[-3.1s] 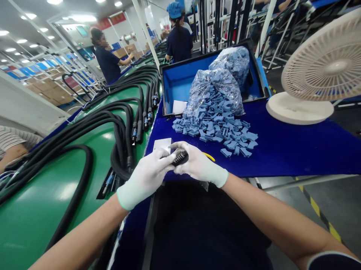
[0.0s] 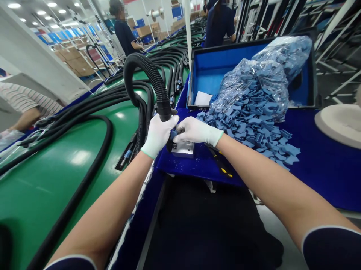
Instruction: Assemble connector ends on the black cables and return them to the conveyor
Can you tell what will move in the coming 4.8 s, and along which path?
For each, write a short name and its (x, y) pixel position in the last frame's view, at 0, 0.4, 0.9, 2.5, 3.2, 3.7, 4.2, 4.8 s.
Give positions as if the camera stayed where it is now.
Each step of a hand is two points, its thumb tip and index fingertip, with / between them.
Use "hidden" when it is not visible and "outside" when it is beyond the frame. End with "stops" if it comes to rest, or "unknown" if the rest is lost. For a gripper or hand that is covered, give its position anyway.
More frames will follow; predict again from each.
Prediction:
black corrugated hose with connector: (155, 79) (128, 100) (122, 161) (122, 161) hidden hidden hidden hidden
black corrugated hose with connector: (104, 152) (104, 152) (104, 152) (10, 231) hidden hidden (98, 170) (113, 165)
yellow-handled cutting pliers: (221, 164) (221, 164) (221, 164) (221, 164) (221, 164) (221, 164) (217, 147) (194, 157)
small blue plastic clip: (174, 134) (162, 140) hidden hidden hidden hidden hidden hidden
left hand: (177, 118)/(176, 113) (151, 120)/(149, 119) (101, 233)/(95, 209) outside (16, 133)/(19, 130) (151, 187)/(158, 180) (173, 161)/(176, 152) (183, 154)/(185, 147)
right hand: (176, 140)/(184, 139) (177, 144)/(178, 141) (184, 144)/(179, 141) unknown

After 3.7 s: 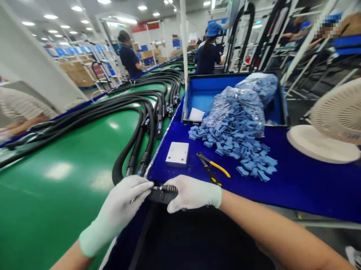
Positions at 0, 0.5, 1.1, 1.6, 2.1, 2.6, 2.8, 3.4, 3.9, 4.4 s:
black corrugated hose with connector: (117, 169) (119, 163) (132, 160) (138, 155) (147, 153) (154, 155) (161, 158) (166, 160) (172, 158) (143, 112)
yellow-handled cutting pliers: (210, 167) (209, 158) (188, 165) (194, 166) (188, 160) hidden hidden hidden hidden (214, 165)
left hand: (147, 194)/(154, 187) (169, 168)/(172, 161) (178, 161)/(180, 156) (184, 148)/(192, 151) (188, 150)/(190, 145) (189, 151)/(190, 144) (193, 165)/(198, 158) (196, 170)/(199, 150) (193, 172)/(192, 167) (166, 131)/(164, 129)
right hand: (173, 214)/(173, 204) (213, 168)/(213, 170) (200, 180)/(182, 170) (198, 175)/(191, 167) (195, 169)/(195, 170) (200, 170)/(198, 160) (199, 173)/(197, 152) (202, 180)/(195, 152) (204, 173)/(201, 157) (230, 153)/(231, 153)

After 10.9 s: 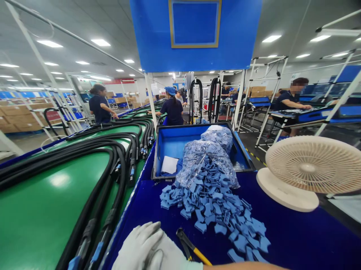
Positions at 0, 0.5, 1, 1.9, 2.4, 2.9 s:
left hand: (158, 248)/(161, 231) (155, 248)/(158, 233) (150, 254)/(160, 240) (159, 262)/(164, 247) (158, 268)/(164, 251) (150, 247)/(158, 230)
right hand: (135, 254)/(125, 247) (134, 259)/(124, 256) outside unknown

